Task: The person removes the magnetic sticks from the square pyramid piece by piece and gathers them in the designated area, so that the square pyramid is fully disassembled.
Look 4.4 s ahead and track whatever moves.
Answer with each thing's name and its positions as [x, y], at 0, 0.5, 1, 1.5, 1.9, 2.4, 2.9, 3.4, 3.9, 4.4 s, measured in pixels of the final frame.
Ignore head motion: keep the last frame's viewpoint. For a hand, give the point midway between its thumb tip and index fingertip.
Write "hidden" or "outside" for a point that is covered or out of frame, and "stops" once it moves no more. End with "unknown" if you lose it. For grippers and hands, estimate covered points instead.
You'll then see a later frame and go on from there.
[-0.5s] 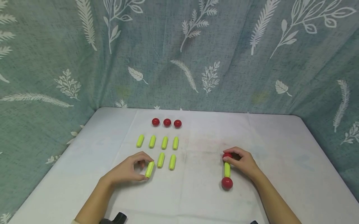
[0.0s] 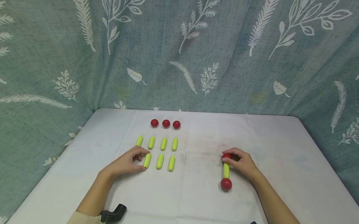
red magnetic ball: [226, 184] [226, 184] [225, 184] [224, 184] [224, 183] [224, 184] [220, 180] [204, 167] [204, 165] [196, 156]
yellow-green magnetic stick: [227, 170] [227, 170] [226, 170] [226, 170] [225, 169] [225, 170] [224, 168] [215, 164] [217, 166] [221, 165]
red magnetic ball: [227, 158] [226, 158] [226, 157] [226, 158] [226, 157] [227, 158] [226, 157] [226, 160] [230, 165] [233, 164]
left hand: [142, 161] [141, 160] [145, 158] [166, 168] [190, 178] [211, 179] [215, 177] [199, 166] [201, 165] [194, 157]
right hand: [215, 156] [215, 156] [215, 155] [215, 156] [215, 155] [215, 156] [216, 155] [213, 159] [211, 166] [214, 165]

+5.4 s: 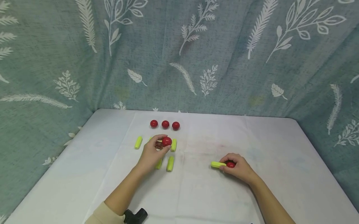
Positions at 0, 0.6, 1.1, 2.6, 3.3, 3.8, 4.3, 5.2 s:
red magnetic ball: [167, 142] [143, 127] [138, 122] [142, 122] stops
left hand: [162, 141] [138, 126] [133, 121] [133, 120] [157, 134] [192, 152] [206, 166] [209, 168]

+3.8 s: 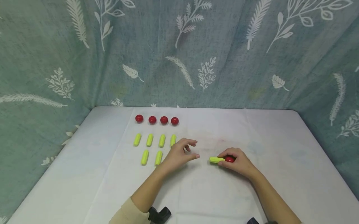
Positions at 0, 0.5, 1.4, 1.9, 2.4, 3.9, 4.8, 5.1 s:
yellow-green magnetic stick: [217, 160] [216, 162] [211, 163] [205, 156] [182, 156] [131, 156] stops
red magnetic ball: [229, 160] [229, 161] [223, 161] [226, 157] [228, 152] [191, 124] [188, 122] [188, 122]
left hand: [190, 148] [206, 162] [208, 164] [202, 156] [179, 156] [126, 155] stops
right hand: [211, 161] [211, 161] [212, 161] [216, 156] [218, 150] [183, 124] [180, 120] [180, 122]

